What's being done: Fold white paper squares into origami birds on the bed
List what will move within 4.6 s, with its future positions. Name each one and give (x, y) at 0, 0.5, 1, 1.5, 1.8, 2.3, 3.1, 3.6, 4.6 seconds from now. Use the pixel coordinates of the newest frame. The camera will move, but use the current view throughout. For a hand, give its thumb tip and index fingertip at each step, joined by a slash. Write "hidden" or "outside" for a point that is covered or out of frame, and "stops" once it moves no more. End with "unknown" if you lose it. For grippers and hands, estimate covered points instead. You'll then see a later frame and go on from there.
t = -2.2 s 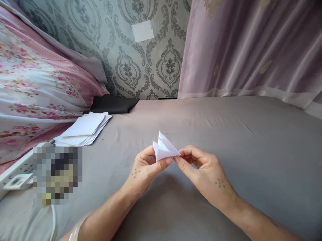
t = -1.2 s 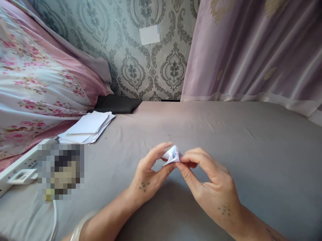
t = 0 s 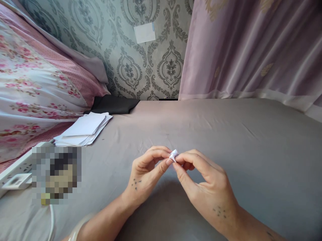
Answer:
folded white origami paper: (174, 156) (173, 157) (173, 157) (173, 167) (173, 174) (178, 183) (172, 157) (179, 171) (183, 174)
left hand: (172, 161)/(174, 160) (172, 163)/(175, 162) (172, 163)/(174, 163) (173, 163)/(171, 166) (173, 164)/(168, 152) (184, 177)/(182, 171) (167, 158)/(160, 157) (182, 177)/(180, 176) (174, 179)/(175, 178)
right hand: (180, 165)/(176, 165) (179, 166)/(174, 166) (181, 164)/(176, 165) (178, 163)/(178, 161) (173, 162)/(173, 158) (178, 164)/(181, 174) (175, 160)/(174, 156) (178, 177)/(181, 165) (187, 179)/(187, 179)

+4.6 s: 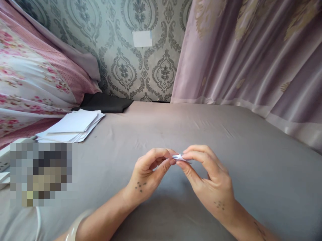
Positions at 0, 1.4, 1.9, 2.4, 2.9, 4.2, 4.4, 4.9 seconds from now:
folded white origami paper: (180, 158) (176, 160) (174, 156) (170, 162) (166, 162) (169, 149) (168, 146) (173, 153)
left hand: (172, 163)/(174, 161) (177, 165)/(183, 162) (171, 155)/(173, 156) (169, 152)/(168, 156) (163, 151)/(162, 155) (169, 153)/(166, 155) (166, 151)/(163, 152) (169, 154)/(168, 158)
right hand: (183, 162)/(183, 160) (183, 166)/(178, 164) (176, 160)/(175, 159) (172, 157)/(172, 159) (168, 158)/(171, 158) (180, 147)/(175, 152) (185, 143)/(177, 149) (177, 155)/(175, 156)

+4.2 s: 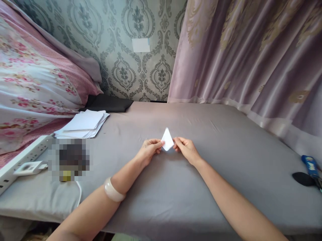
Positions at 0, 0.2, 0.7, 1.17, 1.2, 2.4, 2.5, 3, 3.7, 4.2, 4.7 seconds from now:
folded white origami paper: (167, 140) (166, 138) (170, 142) (170, 142) (170, 141) (170, 148) (170, 149) (168, 141) (170, 144) stops
left hand: (167, 142)/(164, 145) (164, 141)/(162, 143) (167, 143)/(166, 146) (169, 144)/(168, 135) (170, 145)/(169, 135) (170, 141)/(168, 141) (169, 139)/(168, 142) (160, 128)/(160, 130) (166, 146)/(167, 144) (165, 147)/(167, 142) (166, 146)/(166, 147)
right hand: (175, 138)/(172, 142) (178, 135)/(173, 140) (172, 143)/(171, 145) (174, 141)/(173, 143) (173, 141)/(172, 142) (174, 142)/(176, 140) (174, 142)/(174, 141) (176, 145)/(169, 144) stops

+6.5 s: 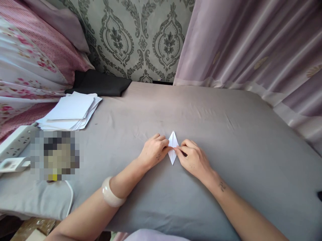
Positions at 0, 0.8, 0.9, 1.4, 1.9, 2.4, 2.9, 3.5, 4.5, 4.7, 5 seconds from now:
folded white origami paper: (173, 147) (173, 148) (174, 148) (179, 144) (180, 143) (178, 149) (173, 148) stops
left hand: (171, 147)/(165, 151) (167, 146)/(168, 142) (167, 146)/(168, 143) (175, 144)/(168, 143) (177, 145)/(171, 142) (171, 145)/(173, 145) (163, 149)/(170, 147) (164, 149)/(169, 145) (166, 146)/(169, 147) (166, 145)/(168, 147) (167, 142)/(167, 147)
right hand: (177, 149)/(178, 154) (182, 147)/(182, 144) (183, 147)/(181, 144) (181, 145)/(180, 145) (184, 144)/(181, 147) (185, 147)/(180, 145) (187, 151)/(176, 147) (181, 152)/(177, 148) (180, 149)/(179, 149) (180, 148)/(179, 150) (180, 146)/(180, 150)

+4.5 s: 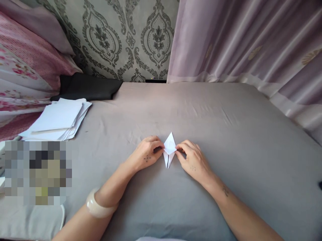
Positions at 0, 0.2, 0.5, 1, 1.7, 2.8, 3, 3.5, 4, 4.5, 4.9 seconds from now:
folded white origami paper: (170, 149) (170, 149) (170, 149) (169, 148) (169, 149) (169, 148) (170, 148) (170, 137) (176, 151) (176, 153) (178, 155)
left hand: (161, 149)/(165, 149) (162, 148)/(165, 150) (163, 145)/(163, 149) (164, 145)/(161, 148) (167, 145)/(170, 145) (153, 143)/(159, 143) (163, 145)/(163, 145) (162, 147)/(163, 146) (172, 161)/(171, 155) (169, 149)/(168, 149) (172, 158)/(171, 152)
right hand: (177, 151)/(176, 151) (177, 150)/(176, 152) (177, 148)/(177, 152) (176, 147)/(177, 152) (177, 149)/(172, 149) (188, 151)/(179, 150) (187, 151)/(177, 149) (197, 149)/(193, 142) (184, 153)/(180, 151) (184, 150)/(177, 149) (184, 149)/(178, 147)

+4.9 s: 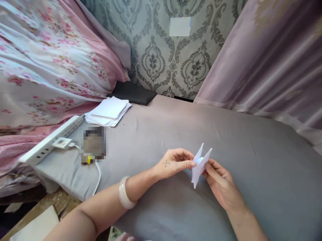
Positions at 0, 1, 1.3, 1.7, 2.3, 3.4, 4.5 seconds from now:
folded white origami paper: (199, 167) (193, 164) (193, 164) (193, 165) (197, 161) (191, 164) (195, 171)
left hand: (198, 165)/(195, 162) (198, 162)/(196, 160) (198, 163)/(194, 161) (198, 163)/(195, 162) (197, 160)/(194, 156) (197, 162)/(195, 165) (201, 171)/(202, 172)
right hand: (206, 163)/(200, 160) (199, 165)/(196, 163) (196, 166)/(195, 166) (198, 166)/(204, 161) (200, 162)/(197, 162) (200, 166)/(201, 170) (205, 162)/(204, 169)

